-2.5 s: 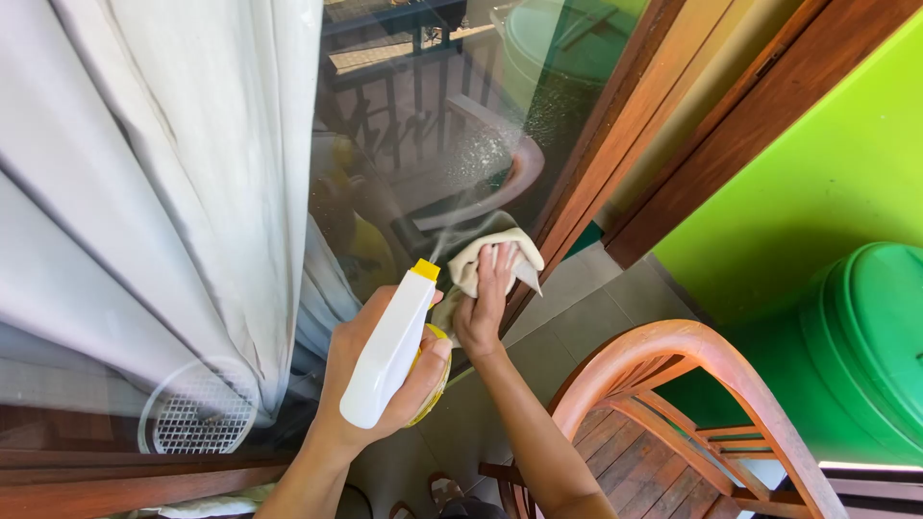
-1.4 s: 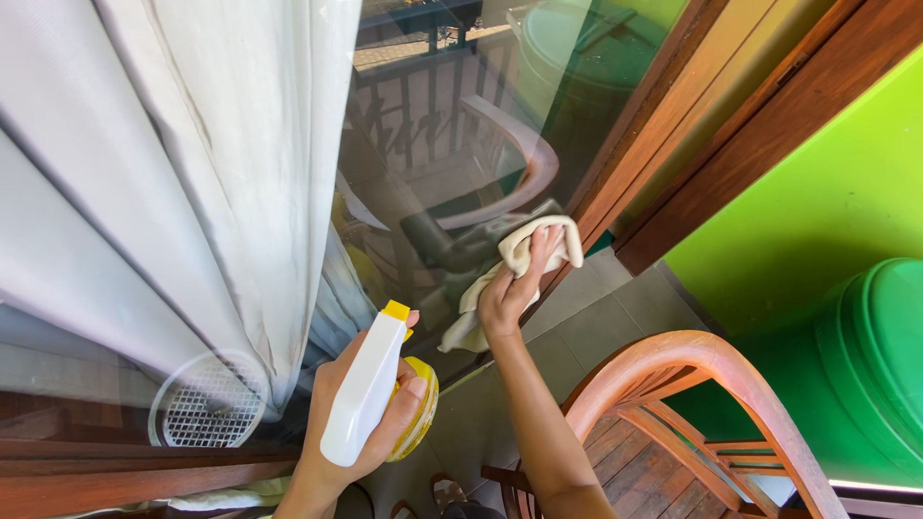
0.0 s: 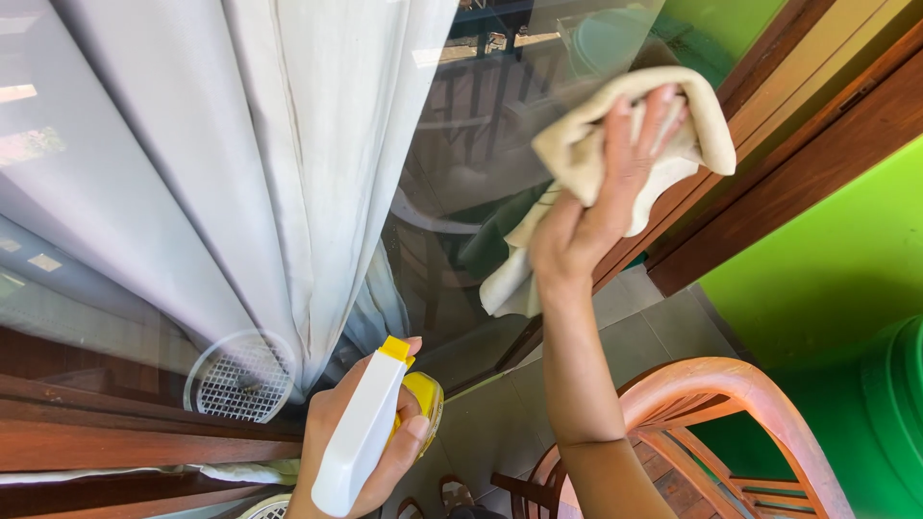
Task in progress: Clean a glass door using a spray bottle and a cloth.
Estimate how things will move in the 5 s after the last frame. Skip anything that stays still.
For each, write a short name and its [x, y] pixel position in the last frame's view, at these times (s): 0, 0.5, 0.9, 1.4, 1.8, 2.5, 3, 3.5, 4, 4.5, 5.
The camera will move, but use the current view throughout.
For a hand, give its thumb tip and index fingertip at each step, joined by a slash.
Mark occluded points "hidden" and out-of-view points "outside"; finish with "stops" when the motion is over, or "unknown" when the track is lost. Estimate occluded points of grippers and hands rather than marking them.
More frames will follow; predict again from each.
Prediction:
white and yellow spray bottle: [369, 427] [361, 434] [350, 441] [357, 441] [363, 439] [370, 451] [358, 472] [357, 457] [369, 469] [345, 470] [348, 470]
cream cleaning cloth: [623, 151] [465, 279] [624, 180] [493, 211] [575, 219] [485, 292] [551, 203] [492, 294] [544, 225] [484, 296] [539, 205]
left hand: [427, 417]/[417, 352] [415, 428]/[408, 362] [408, 431]/[397, 363] [413, 432]/[402, 364] [419, 429]/[407, 361] [425, 441]/[419, 370] [416, 464]/[405, 386] [410, 452]/[404, 380] [421, 467]/[412, 388] [400, 461]/[390, 389] [402, 466]/[394, 388]
right hand: [590, 155]/[611, 102] [412, 299]/[393, 289] [608, 176]/[652, 122] [422, 240]/[406, 216] [553, 218]/[587, 181] [465, 317]/[455, 284] [503, 241]/[526, 170] [463, 309]/[457, 290] [502, 239]/[517, 202] [458, 321]/[456, 295] [499, 232]/[523, 179]

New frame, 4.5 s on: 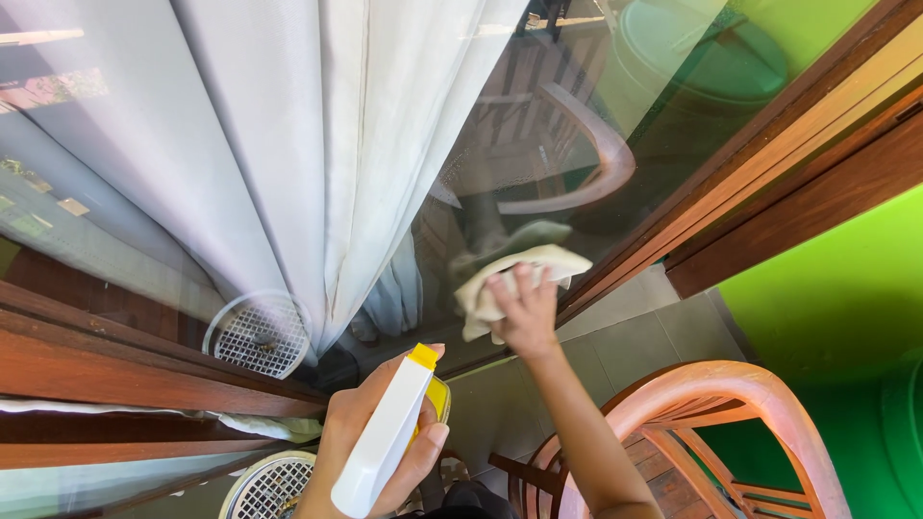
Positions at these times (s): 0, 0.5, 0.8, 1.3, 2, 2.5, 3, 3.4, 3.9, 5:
white and yellow spray bottle: [388, 430] [392, 430] [400, 427] [399, 426] [352, 443] [310, 460] [278, 463] [251, 470] [227, 477] [127, 517]
cream cleaning cloth: [516, 281] [614, 189] [462, 287] [615, 251] [461, 274] [554, 178] [380, 286] [499, 202] [320, 303] [282, 319]
left hand: [443, 428]/[438, 356] [446, 433]/[443, 355] [455, 428]/[452, 357] [455, 430]/[449, 355] [409, 441]/[405, 365] [369, 453]/[360, 377] [334, 455]/[328, 383] [311, 461]/[303, 386] [281, 467]/[271, 395] [191, 495]/[172, 420]
right hand: [485, 303]/[490, 276] [561, 214]/[606, 158] [421, 317]/[404, 287] [595, 261]/[608, 237] [406, 303]/[396, 277] [524, 180]/[541, 142] [356, 300]/[316, 295] [485, 202]/[476, 180] [291, 318]/[249, 316] [267, 344]/[211, 341]

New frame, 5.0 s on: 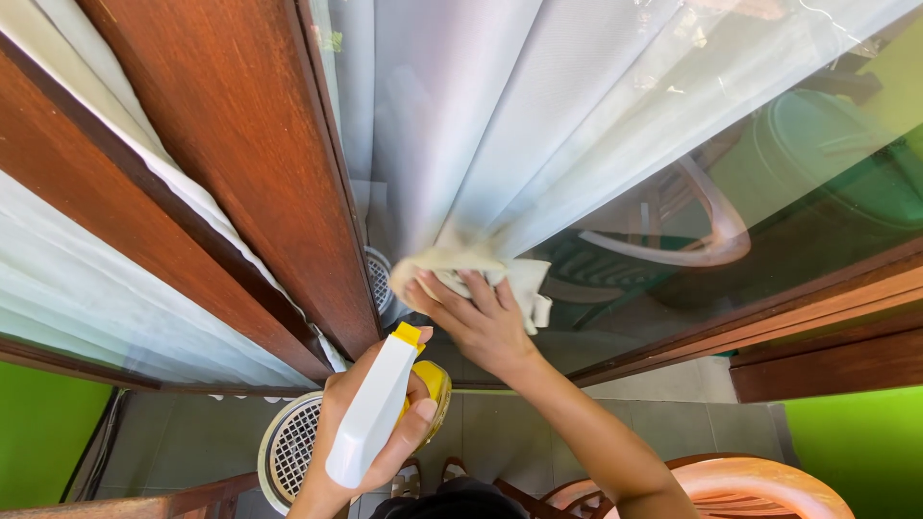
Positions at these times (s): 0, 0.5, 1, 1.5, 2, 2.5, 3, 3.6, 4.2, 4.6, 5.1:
white and yellow spray bottle: [378, 405] [384, 403] [378, 410] [433, 418] [451, 427] [483, 426] [498, 418] [526, 421] [536, 426] [560, 430] [589, 426]
cream cleaning cloth: [470, 283] [610, 213] [444, 273] [675, 266] [475, 287] [752, 278] [553, 274] [818, 301] [581, 291] [838, 261] [634, 299]
left hand: [428, 408]/[429, 337] [432, 408]/[436, 335] [424, 414]/[426, 347] [473, 426]/[483, 362] [497, 435]/[501, 367] [530, 437]/[535, 370] [541, 432]/[549, 365] [575, 431]/[576, 369] [579, 439]/[585, 377] [599, 449]/[609, 383] [626, 448]/[632, 383]
right hand: [443, 299]/[412, 280] [566, 203]/[580, 199] [417, 284]/[393, 274] [650, 269]/[649, 272] [464, 300]/[438, 291] [725, 268]/[747, 265] [503, 284]/[503, 288] [789, 306]/[838, 289] [541, 299]/[539, 289] [796, 259]/[819, 251] [608, 313]/[619, 302]

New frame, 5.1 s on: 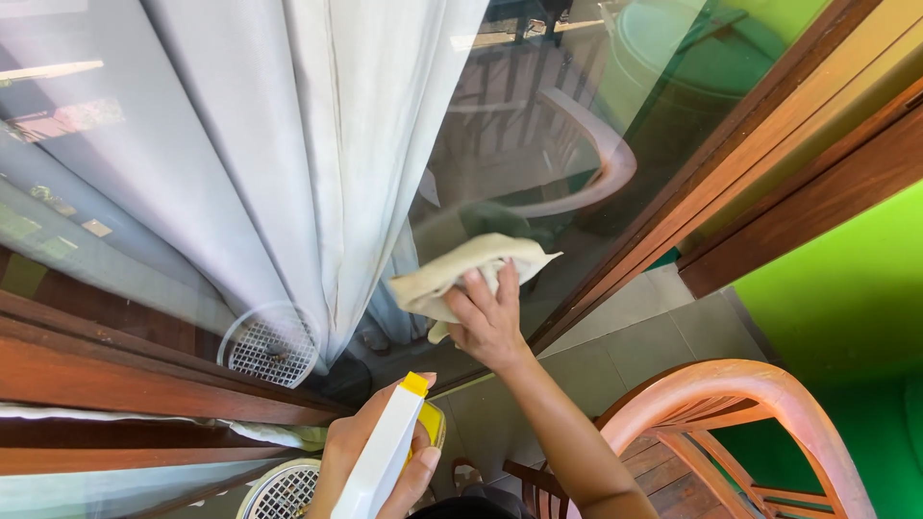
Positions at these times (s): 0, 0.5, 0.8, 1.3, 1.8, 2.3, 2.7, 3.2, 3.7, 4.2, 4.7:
white and yellow spray bottle: [387, 450] [412, 428] [422, 420] [420, 417] [407, 422] [421, 422] [408, 419] [364, 436] [337, 442] [322, 444] [297, 454]
cream cleaning cloth: [467, 277] [689, 129] [502, 179] [595, 222] [472, 283] [656, 196] [539, 283] [438, 246] [498, 270] [382, 264] [468, 256]
left hand: [431, 456]/[431, 383] [459, 438]/[455, 369] [463, 434]/[465, 365] [470, 430]/[464, 363] [451, 434]/[449, 365] [466, 431]/[460, 365] [451, 425]/[449, 361] [408, 437]/[405, 370] [384, 438]/[374, 382] [367, 440]/[359, 378] [345, 447]/[331, 383]
right hand: [453, 298]/[447, 288] [654, 162]/[700, 116] [462, 228]/[451, 201] [573, 212]/[599, 196] [455, 306]/[453, 292] [628, 201]/[666, 181] [514, 301]/[528, 277] [405, 283]/[436, 279] [490, 256]/[530, 225] [348, 290]/[334, 266] [467, 253]/[466, 231]

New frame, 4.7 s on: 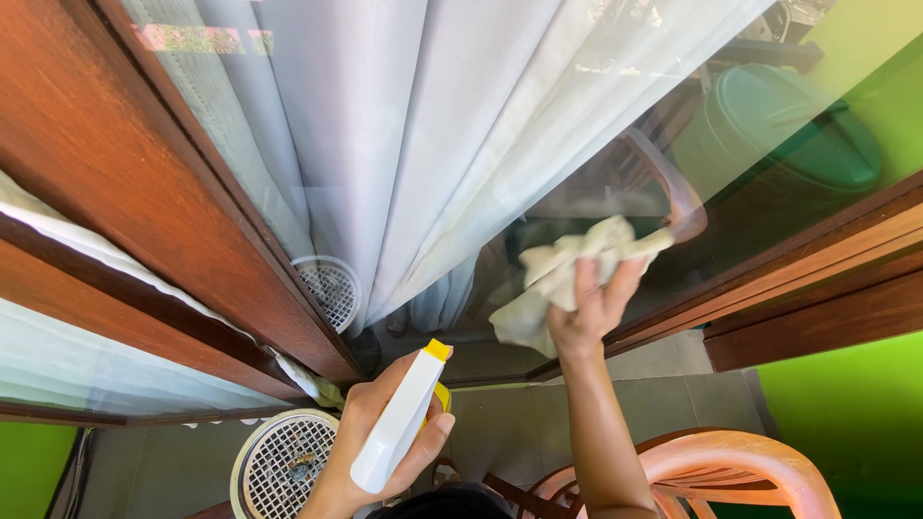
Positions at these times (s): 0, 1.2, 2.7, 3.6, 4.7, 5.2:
white and yellow spray bottle: [401, 415] [359, 425] [307, 417] [273, 433] [265, 437] [272, 432]
cream cleaning cloth: [574, 274] [542, 196] [521, 245] [448, 245] [359, 207] [414, 305]
left hand: [445, 423]/[446, 357] [403, 429]/[406, 362] [350, 410]/[344, 358] [322, 427]/[316, 361] [314, 433]/[310, 363] [323, 428]/[318, 359]
right hand: [570, 271]/[585, 250] [502, 225]/[529, 183] [513, 262]/[505, 237] [434, 216]/[421, 229] [320, 198]/[310, 207] [394, 313]/[388, 308]

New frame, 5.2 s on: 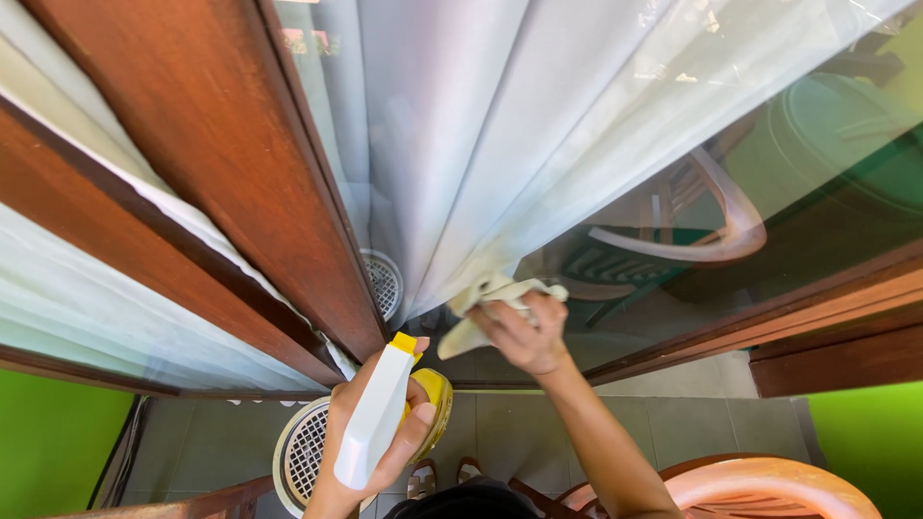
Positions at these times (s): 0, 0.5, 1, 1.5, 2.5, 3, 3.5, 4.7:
white and yellow spray bottle: [381, 411] [399, 425] [406, 428] [442, 430] [494, 415] [551, 408] [641, 408] [566, 399]
cream cleaning cloth: [493, 303] [518, 217] [504, 305] [698, 219] [688, 239] [744, 314] [666, 319] [756, 320]
left hand: [426, 413]/[425, 346] [444, 426]/[446, 357] [449, 430]/[450, 363] [485, 438]/[491, 367] [538, 424]/[535, 359] [596, 418]/[592, 360] [681, 426]/[688, 373] [604, 417]/[606, 354]
right hand: [473, 309]/[470, 303] [469, 219]/[483, 222] [489, 304]/[490, 309] [644, 215]/[664, 219] [642, 253]/[651, 239] [738, 319]/[767, 313] [644, 330]/[658, 323] [740, 305]/[775, 307]

